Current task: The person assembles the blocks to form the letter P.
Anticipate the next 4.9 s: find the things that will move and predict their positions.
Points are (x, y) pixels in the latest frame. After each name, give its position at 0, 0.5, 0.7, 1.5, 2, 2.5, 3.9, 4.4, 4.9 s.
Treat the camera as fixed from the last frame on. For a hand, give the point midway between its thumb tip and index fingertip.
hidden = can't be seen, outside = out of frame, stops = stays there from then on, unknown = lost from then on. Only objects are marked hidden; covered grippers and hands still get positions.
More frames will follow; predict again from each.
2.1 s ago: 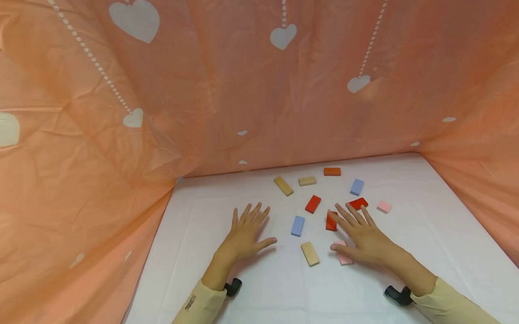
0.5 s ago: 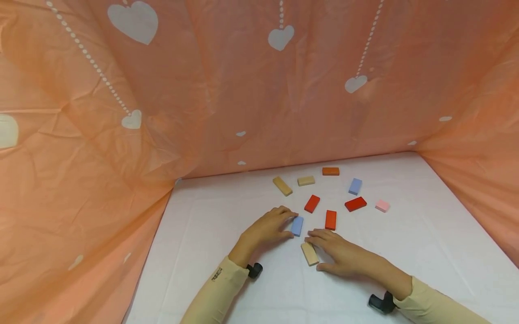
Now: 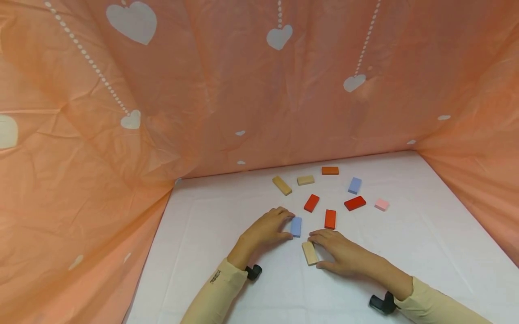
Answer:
light blue block: (296, 227) (295, 230) (295, 231) (300, 242) (303, 248) stops
pale wooden block: (309, 253) (309, 254) (307, 259) (305, 273) stops
left hand: (290, 227) (289, 231) (288, 232) (293, 244) (295, 247) (295, 248) (296, 247) (295, 252) (299, 257)
right hand: (309, 253) (309, 256) (308, 261) (306, 275) (306, 277) (307, 276) (308, 269) (322, 234) (329, 221)

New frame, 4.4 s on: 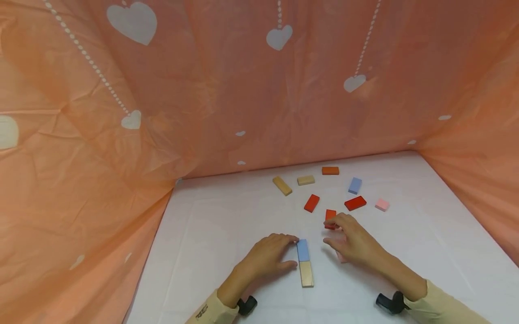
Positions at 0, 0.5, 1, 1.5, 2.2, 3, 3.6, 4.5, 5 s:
red block: (330, 218) (330, 218) (330, 219) (330, 220) (319, 222) (303, 228) stops
left hand: (295, 252) (299, 257) (301, 261) stops
right hand: (322, 234) (329, 221) (329, 221) (329, 222) (318, 224) (302, 229) (300, 230) (299, 231) (305, 216)

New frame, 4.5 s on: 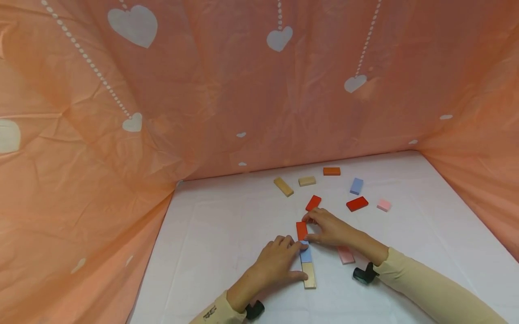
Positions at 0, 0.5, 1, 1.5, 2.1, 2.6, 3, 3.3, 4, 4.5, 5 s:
red block: (313, 202) (313, 202) (313, 202) (313, 204) (310, 207) (302, 211) (300, 212) stops
right hand: (301, 232) (307, 217) (313, 207) (312, 207) (309, 209) (303, 213) (301, 214) (300, 215) (299, 215) (295, 199) (286, 188)

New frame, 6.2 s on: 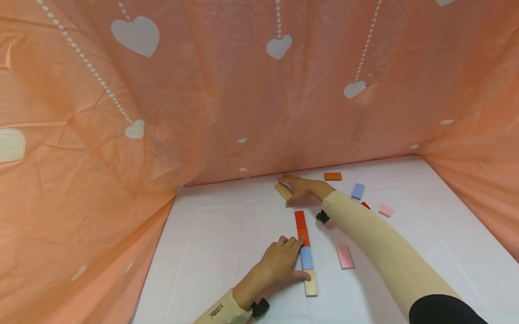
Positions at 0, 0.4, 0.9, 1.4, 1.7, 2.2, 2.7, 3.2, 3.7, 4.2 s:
long wooden block: (284, 192) (284, 193) (286, 194) (293, 195) (296, 197) stops
left hand: (305, 260) (304, 260) (304, 260) (304, 259) (304, 259) (304, 259) (304, 258) (304, 257) (302, 248) (303, 243)
right hand: (279, 192) (282, 192) (285, 194) (292, 195) (295, 198) (296, 200) (296, 200) (295, 199) (301, 187) (310, 185)

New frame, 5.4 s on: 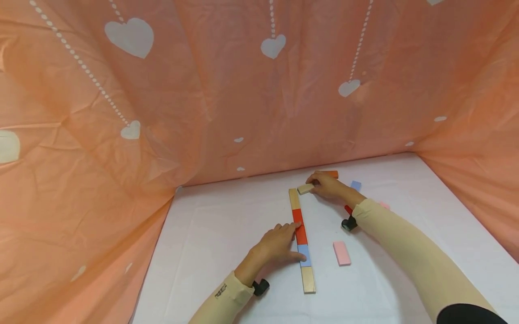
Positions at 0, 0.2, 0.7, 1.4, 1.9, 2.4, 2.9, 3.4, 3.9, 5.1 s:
orange block: (331, 174) (331, 174) (331, 174) (331, 174) (331, 174) (329, 174) (329, 176) (326, 179) (323, 182) (322, 187)
right hand: (305, 188) (305, 188) (305, 189) (305, 188) (317, 175) (326, 174) (327, 176) (325, 179) (323, 183) (321, 188)

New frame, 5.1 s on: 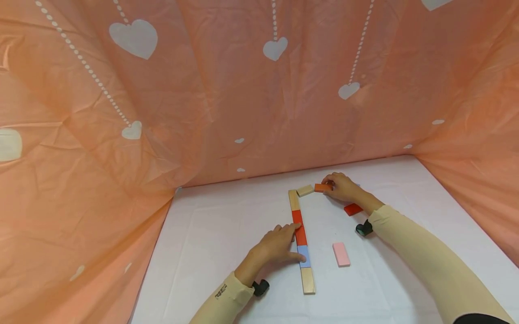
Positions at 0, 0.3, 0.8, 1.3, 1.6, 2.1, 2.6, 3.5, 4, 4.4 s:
light blue block: (355, 187) (355, 187) (355, 187) (355, 187) (355, 187) (355, 191) (347, 192) (339, 197) stops
right hand: (321, 190) (321, 190) (321, 189) (332, 186) (342, 187) (351, 191) (344, 193) (335, 197) stops

